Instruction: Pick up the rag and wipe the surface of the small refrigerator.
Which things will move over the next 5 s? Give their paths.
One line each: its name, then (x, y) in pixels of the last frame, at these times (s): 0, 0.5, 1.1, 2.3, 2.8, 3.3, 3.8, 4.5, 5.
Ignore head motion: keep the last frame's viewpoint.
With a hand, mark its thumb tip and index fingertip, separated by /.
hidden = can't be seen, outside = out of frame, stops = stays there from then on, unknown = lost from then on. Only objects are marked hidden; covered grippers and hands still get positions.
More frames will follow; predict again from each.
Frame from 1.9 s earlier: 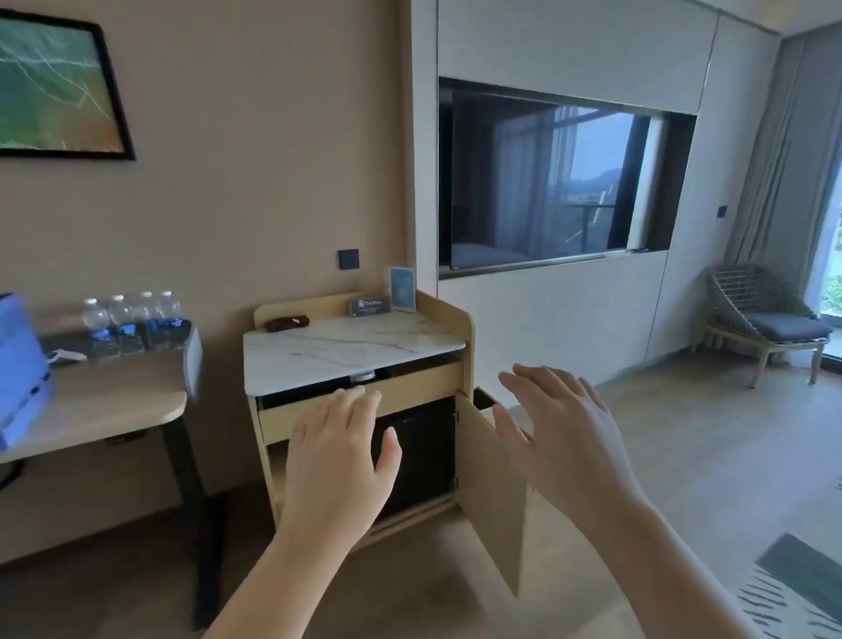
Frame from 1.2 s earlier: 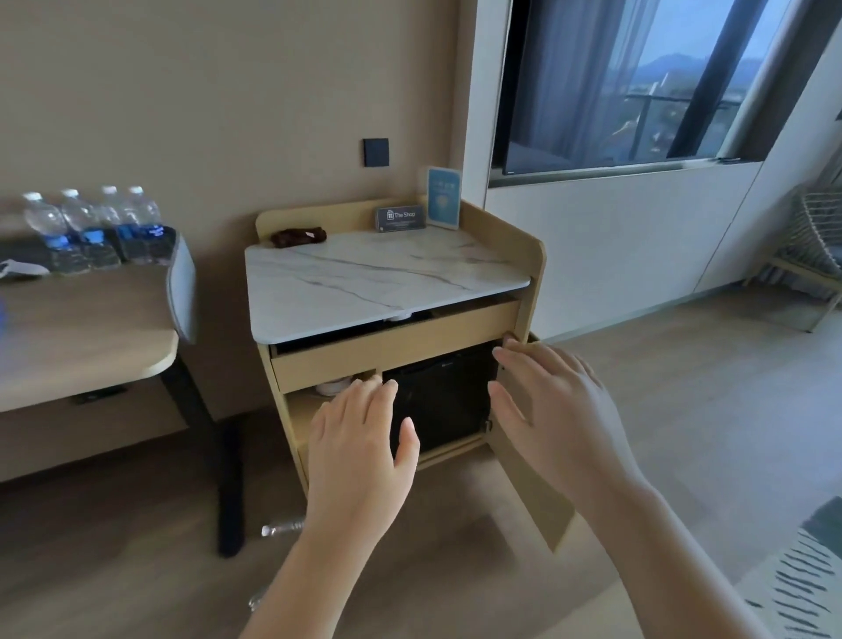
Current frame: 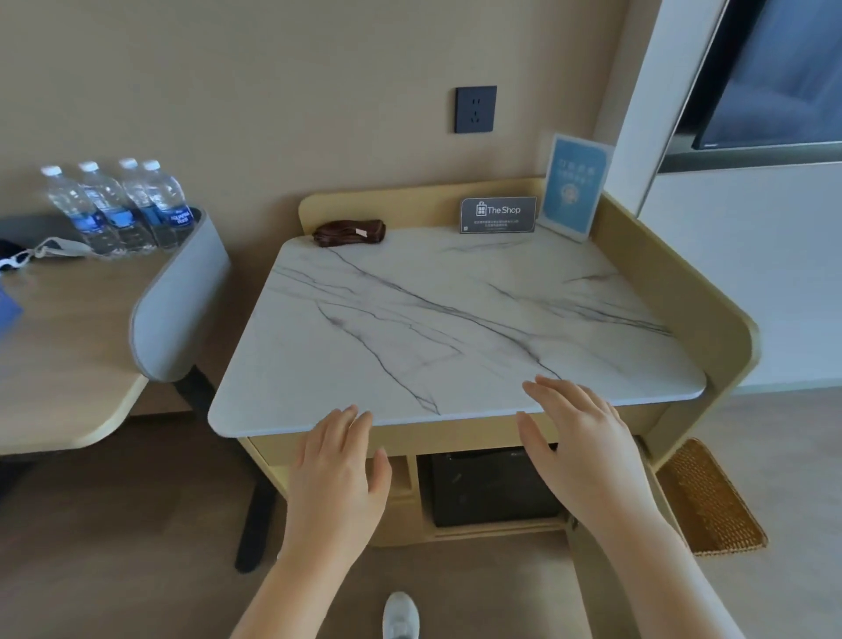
folded brown rag: (349, 233) (349, 233) (349, 233) (353, 236) (374, 267) (374, 270) (380, 278) (424, 332) (474, 403)
left hand: (376, 451)/(365, 427) (340, 339)/(332, 323) (320, 301)/(310, 297) (316, 289)/(303, 291) (316, 288)/(302, 291) (315, 289)/(302, 292) (315, 291)/(303, 293) (346, 318)/(342, 317) (397, 364)/(392, 356)
right hand: (525, 415)/(530, 392) (426, 300)/(427, 283) (378, 258)/(376, 247) (337, 242)/(333, 223) (358, 278)/(357, 256) (342, 269)/(338, 250) (349, 277)/(346, 256) (389, 318)/(390, 294) (444, 376)/(448, 343)

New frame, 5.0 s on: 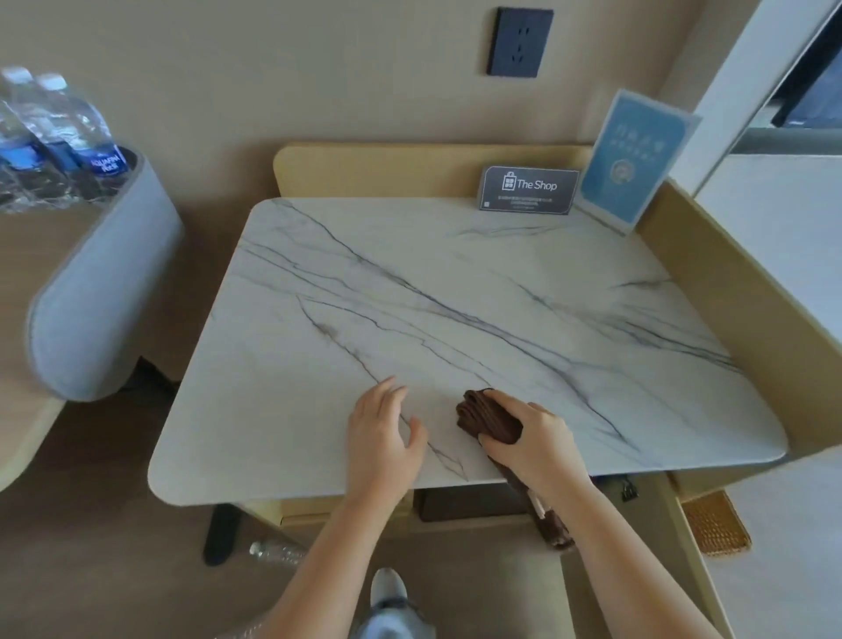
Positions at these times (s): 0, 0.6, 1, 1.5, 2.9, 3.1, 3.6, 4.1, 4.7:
folded brown rag: (513, 464) outside outside outside (463, 530) (469, 531) (472, 521) (467, 524) (478, 522)
left hand: (416, 415)/(407, 396) outside/(476, 597) outside/(441, 603) (396, 595)/(395, 563) (424, 490)/(402, 473) (423, 485)/(398, 473) (426, 486)/(399, 472) (427, 490)/(396, 474) (426, 493)/(398, 475)
right hand: (478, 432)/(483, 382) (596, 624)/(612, 551) outside/(580, 579) (489, 600)/(508, 548) (452, 510)/(468, 491) (460, 510)/(475, 494) (464, 498)/(482, 487) (464, 502)/(478, 485) (481, 495)/(495, 486)

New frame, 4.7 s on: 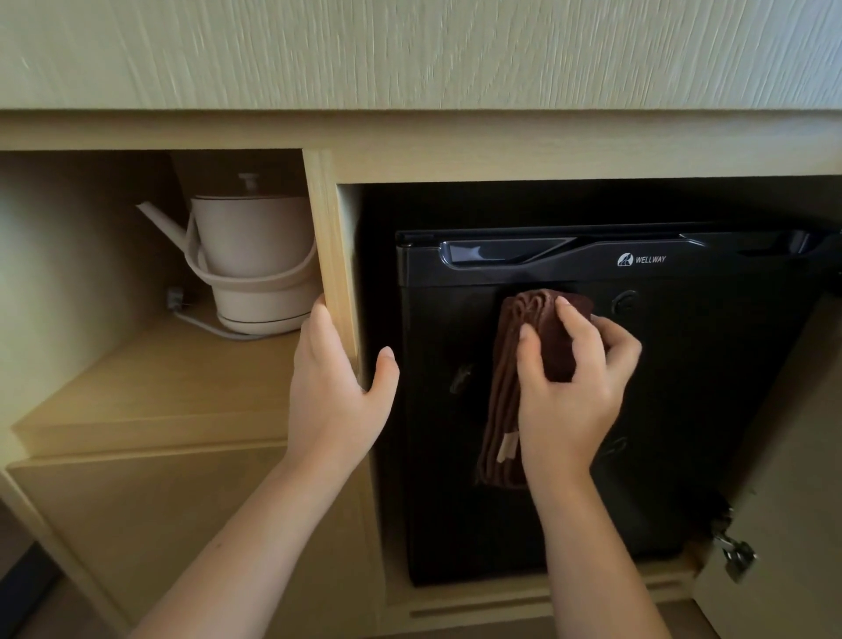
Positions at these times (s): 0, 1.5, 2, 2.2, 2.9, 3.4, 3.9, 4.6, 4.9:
folded brown rag: (531, 385) (483, 406) (449, 380) (438, 404) (528, 364) (628, 378) (706, 386) (729, 351) (728, 348)
left hand: (387, 343)/(317, 288) (376, 342)/(335, 298) (372, 344)/(350, 302) (369, 342)/(353, 313) (463, 321)/(453, 262) (513, 319)/(509, 252) (570, 326)/(560, 250) (651, 320)/(646, 238) (662, 322)/(647, 240)
right hand: (528, 330)/(559, 301) (456, 377)/(494, 334) (426, 358)/(450, 308) (410, 387)/(427, 335) (510, 327)/(540, 277) (621, 332)/(661, 293) (714, 332)/(763, 301) (722, 306)/(759, 275) (722, 309)/(756, 268)

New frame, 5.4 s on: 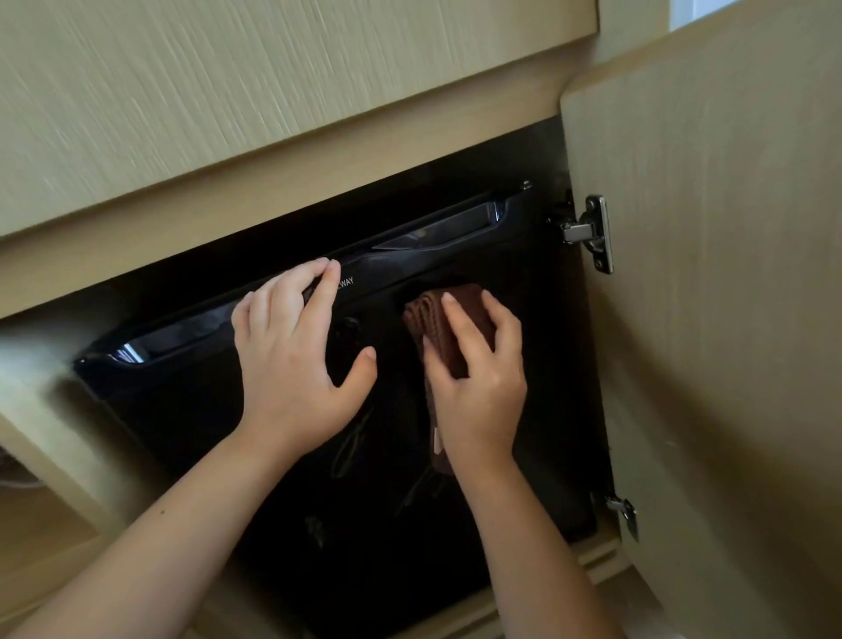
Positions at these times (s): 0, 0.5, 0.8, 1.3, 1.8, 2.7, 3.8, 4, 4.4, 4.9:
folded brown rag: (453, 369) (443, 420) (440, 423) (362, 532) (329, 574) (308, 494) (256, 585) (199, 526) (272, 590) (306, 580)
left hand: (370, 341)/(335, 268) (353, 373)/(328, 288) (288, 495)/(250, 414) (250, 500)/(152, 454) (234, 520)/(143, 461) (228, 553)/(151, 481) outside/(137, 567) outside/(130, 574) outside/(149, 575) (243, 581)/(197, 515)
right hand: (429, 338)/(447, 293) (426, 376)/(454, 336) (429, 373)/(457, 336) (341, 488)/(355, 443) (310, 532)/(319, 487) (289, 457)/(297, 410) (237, 565)/(230, 520) (173, 493)/(178, 448) (257, 588)/(238, 543) (282, 570)/(277, 525)

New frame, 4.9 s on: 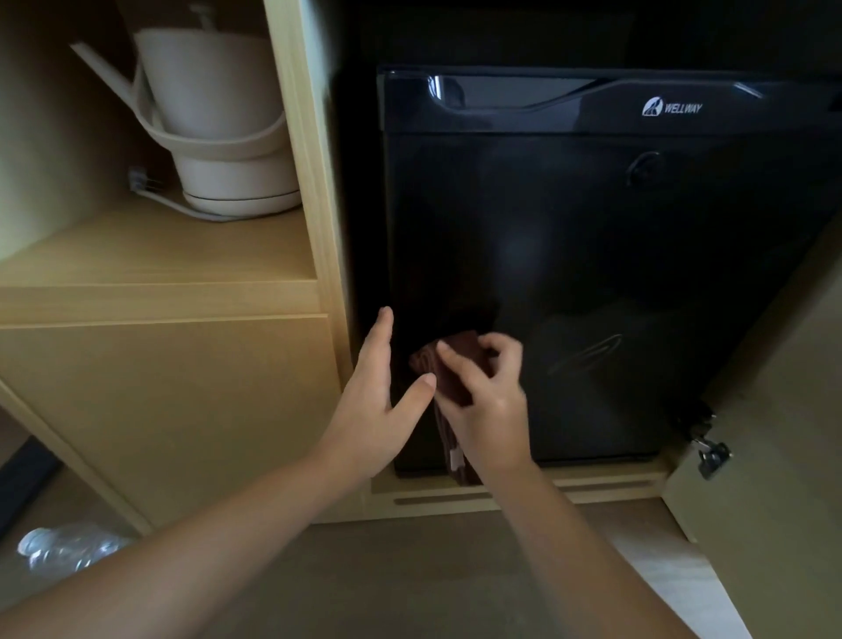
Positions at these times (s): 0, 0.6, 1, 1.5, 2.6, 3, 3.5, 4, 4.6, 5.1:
folded brown rag: (459, 398) (494, 402) (560, 346) (557, 382) (674, 364) (681, 386) (716, 350) (692, 380) (656, 396) (665, 390)
left hand: (431, 374)/(388, 302) (460, 382)/(397, 300) (460, 383)/(398, 300) (489, 377)/(425, 290) (636, 368)/(619, 292) (641, 370)/(619, 296) (625, 377)/(602, 303) (547, 421)/(512, 351) (484, 407)/(431, 340) (459, 391)/(391, 329)
right hand: (432, 383)/(444, 342) (478, 370)/(500, 330) (570, 292)/(604, 267) (559, 329)/(588, 299) (693, 313)/(723, 293) (706, 340)/(729, 325) (761, 298)/(791, 286) (722, 342)/(758, 326) (652, 357)/(668, 335) (678, 349)/(699, 337)

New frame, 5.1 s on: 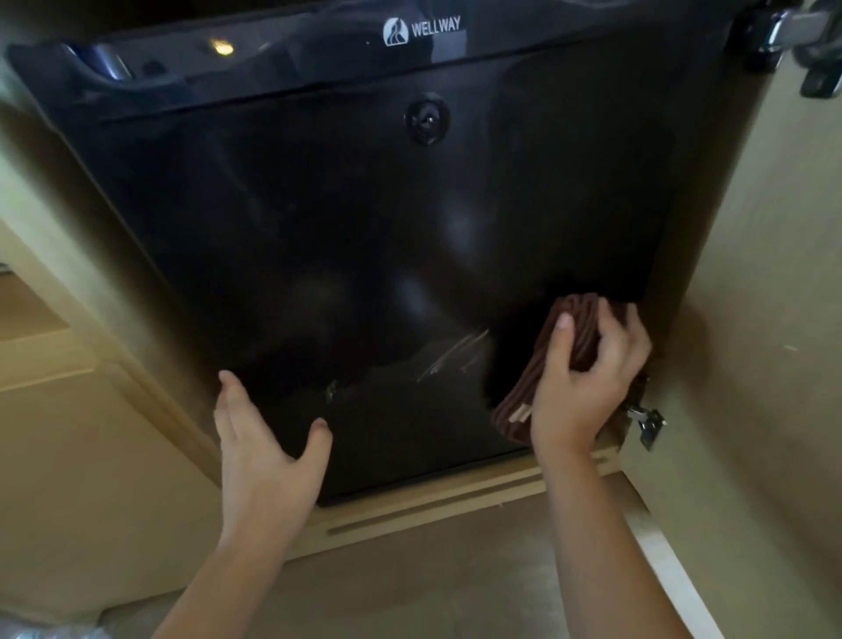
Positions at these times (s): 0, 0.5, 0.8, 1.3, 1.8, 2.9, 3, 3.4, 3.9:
folded brown rag: (559, 369) (607, 270) (523, 322) (506, 279) (518, 276) (370, 304) (360, 363) (304, 238) (365, 388)
left hand: (322, 415)/(223, 360) (330, 418)/(224, 357) (330, 416)/(227, 358) (324, 425)/(226, 356) (316, 431)/(223, 357) (300, 440)/(225, 366) stops
right hand: (563, 319)/(589, 301) (664, 178)/(695, 169) (492, 286)/(525, 254) (498, 216)/(554, 197) (535, 204)/(585, 183) (335, 287)/(346, 234) (331, 350)/(339, 305) (269, 186)/(290, 129) (324, 376)/(317, 342)

